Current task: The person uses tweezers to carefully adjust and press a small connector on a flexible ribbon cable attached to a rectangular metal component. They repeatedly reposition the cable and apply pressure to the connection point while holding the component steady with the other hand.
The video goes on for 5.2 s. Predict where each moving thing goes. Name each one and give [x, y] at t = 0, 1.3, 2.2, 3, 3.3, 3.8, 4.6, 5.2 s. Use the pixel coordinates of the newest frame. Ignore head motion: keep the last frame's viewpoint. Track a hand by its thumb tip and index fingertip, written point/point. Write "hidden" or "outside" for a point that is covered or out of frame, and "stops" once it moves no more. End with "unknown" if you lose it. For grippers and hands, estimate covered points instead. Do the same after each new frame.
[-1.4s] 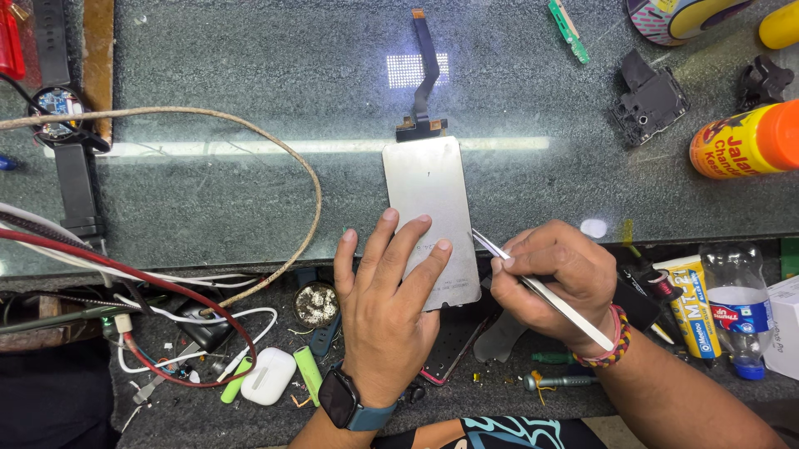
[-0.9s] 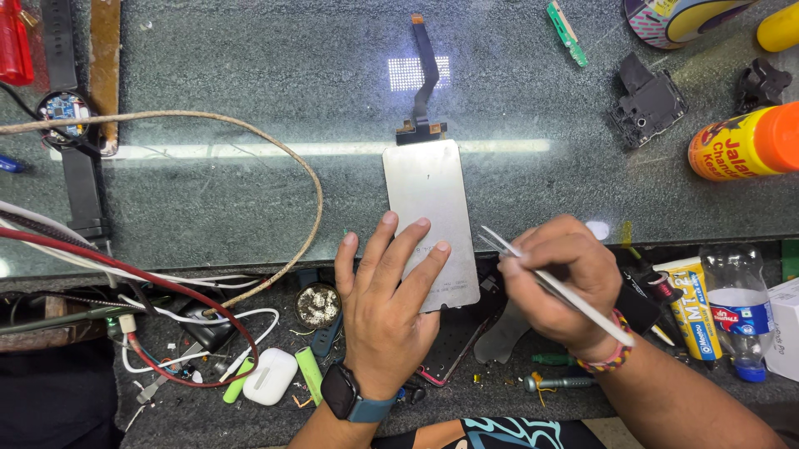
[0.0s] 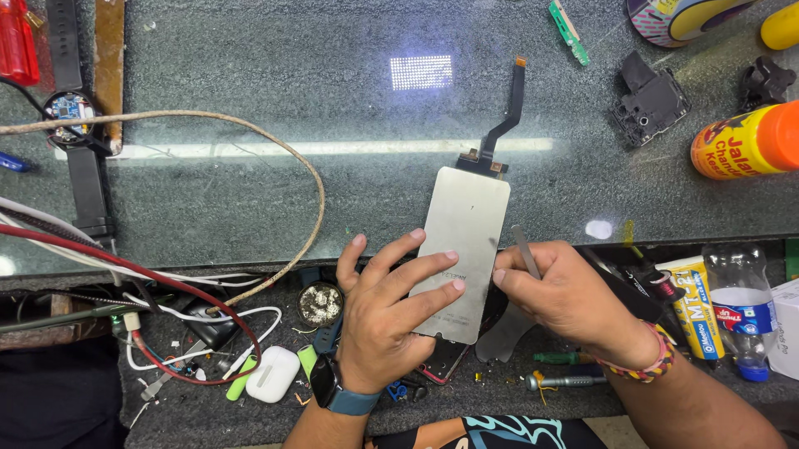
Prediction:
silver phone display panel with ribbon cable: [461, 254] [462, 255] [459, 251] [452, 237] [450, 228] stops
metal tweezers: [528, 258] [532, 268] [583, 281] [592, 267] [659, 243] [587, 236] [583, 251] [587, 257]
left hand: [433, 313]/[462, 293] [425, 315]/[460, 296] [424, 313]/[461, 289] [452, 318]/[462, 270] [491, 317]/[464, 260] [476, 314]/[467, 241] [459, 300]/[468, 242] [450, 301]/[468, 244]
right hand: [500, 275]/[494, 294] [510, 291]/[524, 309] [552, 320]/[598, 262] [596, 312]/[593, 275] [726, 187]/[642, 249] [529, 239]/[555, 243] [518, 247]/[551, 257] [521, 253]/[556, 261]

